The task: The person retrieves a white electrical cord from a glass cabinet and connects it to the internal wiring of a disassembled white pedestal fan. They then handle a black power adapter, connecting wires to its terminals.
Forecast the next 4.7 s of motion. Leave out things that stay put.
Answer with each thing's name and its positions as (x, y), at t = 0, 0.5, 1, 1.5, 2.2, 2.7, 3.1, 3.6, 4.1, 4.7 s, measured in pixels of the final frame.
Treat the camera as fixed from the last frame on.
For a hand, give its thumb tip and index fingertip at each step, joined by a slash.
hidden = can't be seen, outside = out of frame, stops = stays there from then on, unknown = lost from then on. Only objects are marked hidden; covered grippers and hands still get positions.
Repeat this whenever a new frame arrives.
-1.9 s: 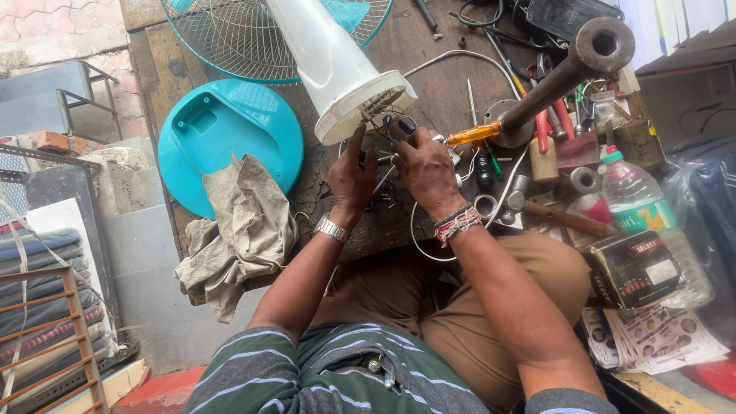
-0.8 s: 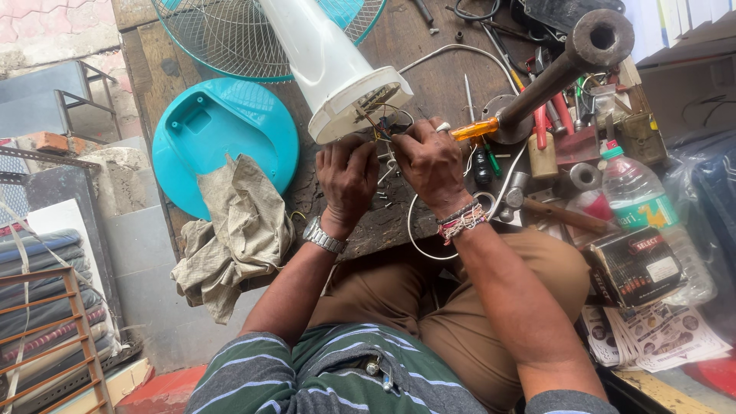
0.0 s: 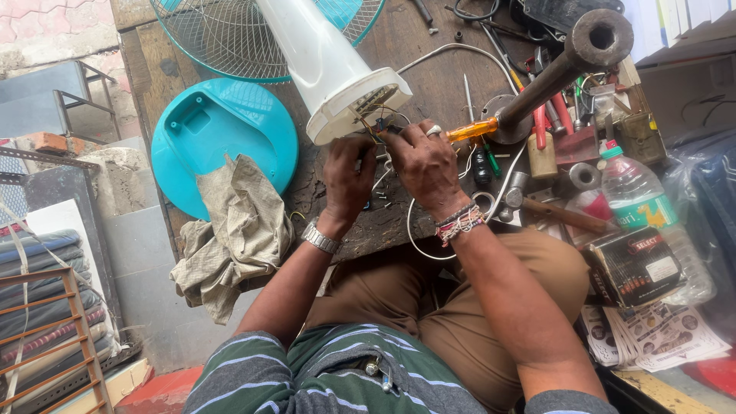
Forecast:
right hand: (389, 145)/(385, 132) (384, 149)/(383, 144) (383, 150)/(383, 146) (387, 151)/(381, 143) (383, 150)/(382, 147) (385, 148)/(384, 146) (384, 146)/(385, 144) stops

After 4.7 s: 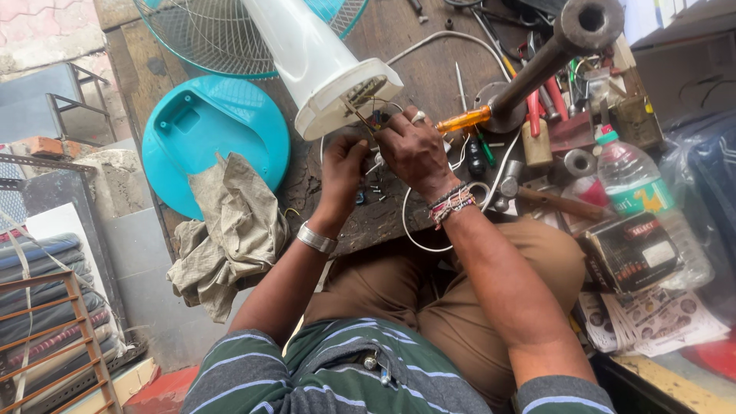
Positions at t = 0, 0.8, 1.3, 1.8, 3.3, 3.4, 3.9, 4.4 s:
white electrical cord: (376, 163) (374, 166) (374, 166) (374, 166) (373, 160) (373, 160) (377, 159) (385, 148)
thin colored fan wires: (366, 120) (362, 118) (364, 120) (362, 121) (364, 128) (364, 128) (373, 121) (386, 106)
left hand: (363, 145)/(363, 145) (367, 151)/(361, 142) (369, 147)/(366, 144) (366, 148)/(361, 144) (352, 145)/(356, 142) (353, 146)/(356, 143) (355, 143)/(354, 142) (344, 153)/(340, 147)
right hand: (379, 140)/(381, 139) (377, 142)/(381, 143) (376, 142)/(378, 141) (373, 144)/(377, 142) (385, 160)/(393, 140) (385, 157)/(392, 144) (414, 109)/(415, 114) (429, 95)/(429, 101)

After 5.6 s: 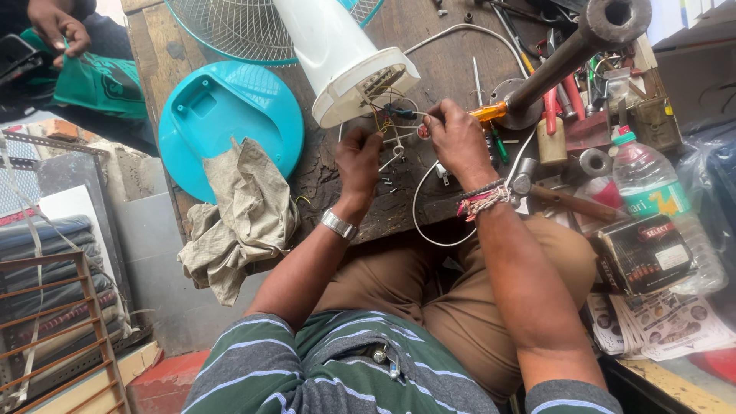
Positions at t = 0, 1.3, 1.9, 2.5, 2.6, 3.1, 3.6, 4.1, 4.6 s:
roll of black electrical tape: (491, 189) (491, 189) (491, 189) (465, 198) (449, 190) (417, 166) (407, 163) (405, 167) (399, 157)
crumpled beige rag: (238, 219) (237, 200) (236, 212) stops
left hand: (377, 133)/(379, 136) (274, 200)/(265, 205) (356, 198)/(359, 196) (461, 221)/(458, 200) (445, 214)/(444, 194) (407, 190)/(415, 174) (394, 189)/(400, 176) (387, 188)/(394, 175) (389, 181)/(392, 167)
right hand: (428, 116)/(433, 118) (455, 166)/(465, 143) (543, 137)/(556, 126) (491, 140)/(498, 130) (475, 148)/(471, 139) (437, 164)/(428, 149) (442, 154)/(444, 147) (431, 164)/(433, 157) (421, 157)/(417, 144)

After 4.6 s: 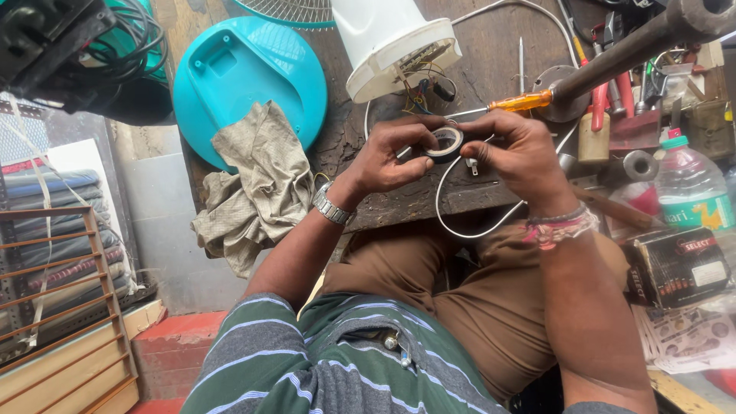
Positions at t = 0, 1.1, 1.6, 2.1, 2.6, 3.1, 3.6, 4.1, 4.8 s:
roll of black electrical tape: (444, 141) (436, 151) hidden hidden hidden hidden (349, 145) stops
strip of black tape: hidden (474, 139) (464, 155) (461, 185) (456, 224) (479, 154) (489, 117) (461, 102) (471, 84)
white electrical cord: (368, 118) (368, 118) (368, 118) (368, 118) (368, 118) (368, 118) (433, 126) (423, 127) (434, 120)
thin colored fan wires: (419, 93) (419, 93) (419, 93) (419, 93) (419, 93) (419, 93) (424, 93) (427, 92) (438, 74)
left hand: (428, 166)/(431, 152) (448, 157)/(435, 159) (433, 157)/(429, 153) (449, 180)/(439, 172) (444, 221)/(446, 221) (358, 149)/(362, 131) (421, 116)/(414, 97) (418, 108)/(409, 95) (432, 97)/(433, 82)
right hand: (464, 144)/(462, 130) (500, 131)/(505, 126) (489, 165)/(487, 157) (445, 185)/(438, 159) (469, 227)/(468, 244) (466, 182)/(472, 141) (471, 141)/(503, 82) (444, 121)/(473, 65) (439, 122)/(483, 61)

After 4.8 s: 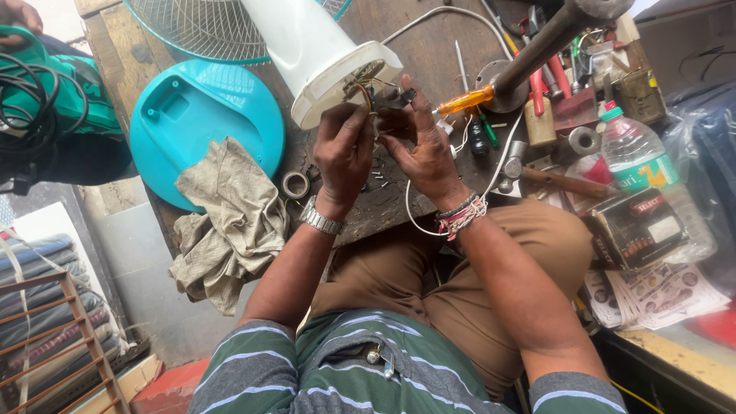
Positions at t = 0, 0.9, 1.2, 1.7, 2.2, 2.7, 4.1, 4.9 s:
strip of black tape: (403, 101) (407, 85) (410, 73) (419, 75) (427, 82) (439, 68) (409, 70) (389, 87)
white electrical cord: (376, 140) (388, 159) (399, 141) (395, 143) (386, 147) (381, 146) (368, 145) (366, 145)
thin colored fan wires: (368, 99) (388, 93) (383, 89) (384, 99) (389, 101) (388, 90) (386, 97) (374, 119)
left hand: (369, 120)/(365, 107) (384, 94)/(383, 90) (381, 95)/(378, 81) (393, 117)/(382, 91) (385, 109)/(384, 94) (381, 96)/(385, 89) (384, 98)/(384, 98) (383, 101)/(382, 98)
right hand: (382, 141)/(406, 80) (388, 125)/(416, 60) (392, 109)/(419, 48) (393, 93)/(427, 43) (401, 96)/(426, 67) (405, 93)/(431, 58) (396, 90)/(412, 38) (401, 88)/(433, 63)

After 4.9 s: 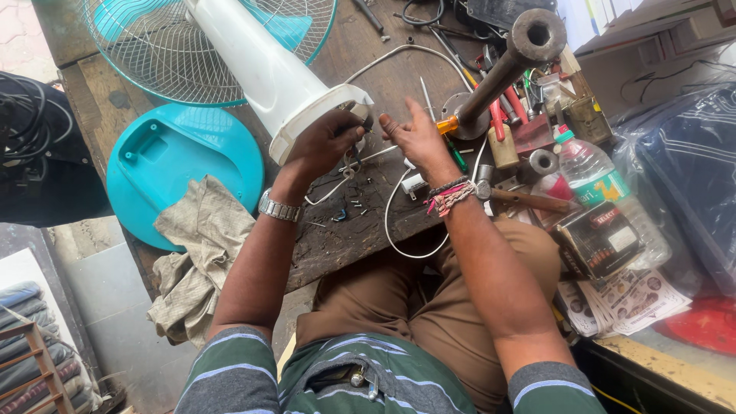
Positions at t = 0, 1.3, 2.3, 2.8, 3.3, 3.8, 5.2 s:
strip of black tape: (368, 118) (382, 130) (376, 128) stops
thin colored fan wires: (355, 147) (367, 141) stops
right hand: (379, 119)/(407, 96) (378, 126)/(381, 117) (381, 134)/(381, 110) (383, 118)/(388, 115) (378, 129)/(372, 132) (382, 134)/(381, 121) (380, 127)/(379, 118)

